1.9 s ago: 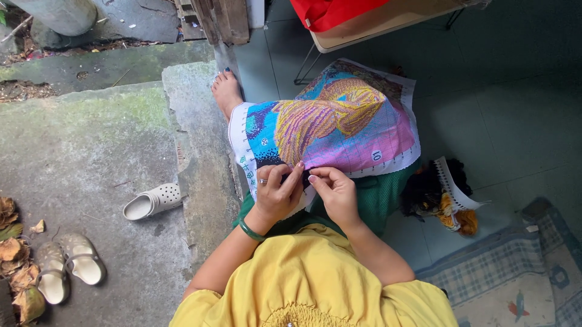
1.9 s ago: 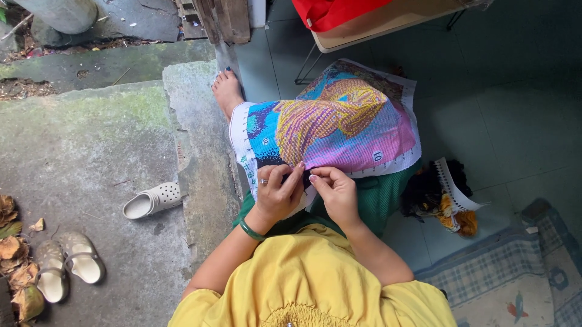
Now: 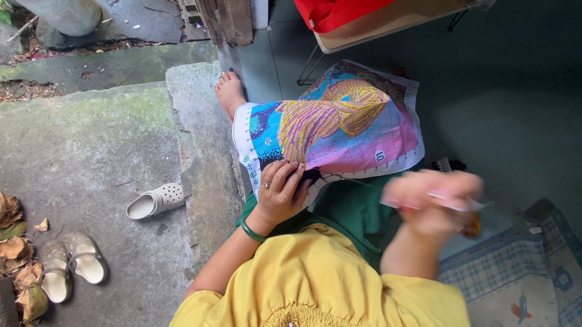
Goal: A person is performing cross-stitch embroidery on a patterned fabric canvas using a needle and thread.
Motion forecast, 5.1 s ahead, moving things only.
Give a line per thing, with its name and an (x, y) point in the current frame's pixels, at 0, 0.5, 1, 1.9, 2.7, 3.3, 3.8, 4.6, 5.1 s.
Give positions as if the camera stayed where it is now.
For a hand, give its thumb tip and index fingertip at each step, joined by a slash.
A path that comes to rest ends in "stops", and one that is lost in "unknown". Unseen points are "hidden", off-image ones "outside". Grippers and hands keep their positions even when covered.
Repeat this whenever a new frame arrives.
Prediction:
needle with black thread: (391, 203) (340, 188) (309, 178) (309, 175) (309, 173) (307, 173) (343, 188) (356, 184) (308, 175)
right hand: (447, 201)/(437, 201) outside (313, 181)/(309, 178) (314, 177)/(310, 172) (315, 174)/(311, 173) (314, 172)/(318, 172) (389, 192)/(384, 192) (369, 186)/(367, 187) (312, 177)/(308, 173)

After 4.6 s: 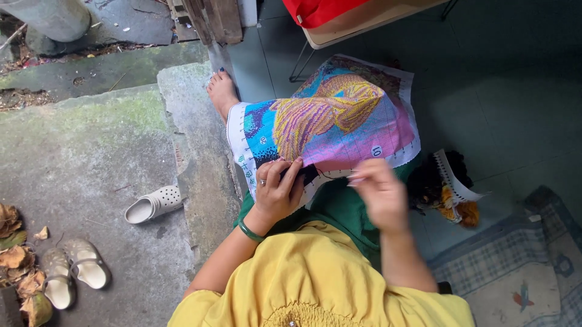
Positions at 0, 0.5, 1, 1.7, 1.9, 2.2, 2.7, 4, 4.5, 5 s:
needle with black thread: (350, 179) (302, 172) (303, 171) (302, 171) (300, 171) (294, 171) (312, 171) (308, 175) (403, 204) (349, 191)
left hand: (302, 177)/(302, 161) (299, 177)/(298, 162) (300, 177)/(300, 163) (299, 178)/(302, 166) (299, 179)/(302, 166) (299, 181)/(291, 170) (303, 181)/(289, 156) (293, 179)/(297, 172) stops
right hand: (364, 180)/(362, 182) (306, 174)/(302, 169) (307, 173)/(303, 171) (308, 169)/(306, 173) (306, 169)/(311, 169) (298, 170)/(300, 171) (315, 169)/(310, 156) (309, 177)/(310, 161) (458, 202)/(455, 199) outside

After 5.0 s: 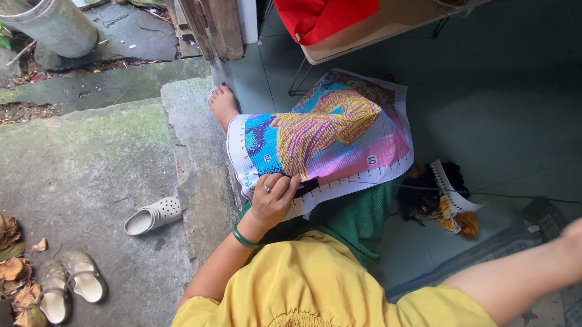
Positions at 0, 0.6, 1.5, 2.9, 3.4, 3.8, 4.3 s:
needle with black thread: (345, 196) (305, 187) (306, 186) (300, 185) (341, 168) (392, 217) (353, 203)
left hand: (295, 184)/(297, 178) (295, 188)/(297, 179) (296, 192)/(298, 183) (299, 194)/(292, 185) (297, 194)/(291, 185) (307, 193)/(293, 183) (307, 188)/(302, 177)
right hand: outside (310, 190)/(306, 184) (311, 188)/(308, 184) (303, 182)/(307, 182) (337, 170)/(340, 162) (444, 218)/(439, 213) (575, 208)/(564, 210)

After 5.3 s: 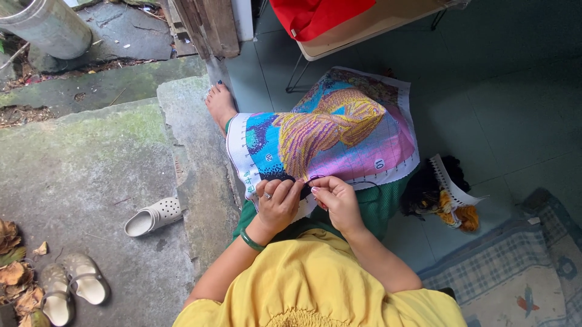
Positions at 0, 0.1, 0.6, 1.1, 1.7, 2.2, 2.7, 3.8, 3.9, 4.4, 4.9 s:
needle with black thread: (308, 185) (309, 185) (309, 185) (308, 185) (306, 184) (390, 204) (516, 199) (307, 188) stops
right hand: (314, 188)/(310, 184) (314, 189)/(309, 185) (315, 189)/(309, 185) (313, 188)/(310, 184) (312, 183)/(320, 176) (453, 195)/(449, 207) (499, 206)/(496, 200) (312, 190)/(308, 186) (312, 190)/(308, 186) (312, 188)/(309, 186) (312, 184)/(311, 186)

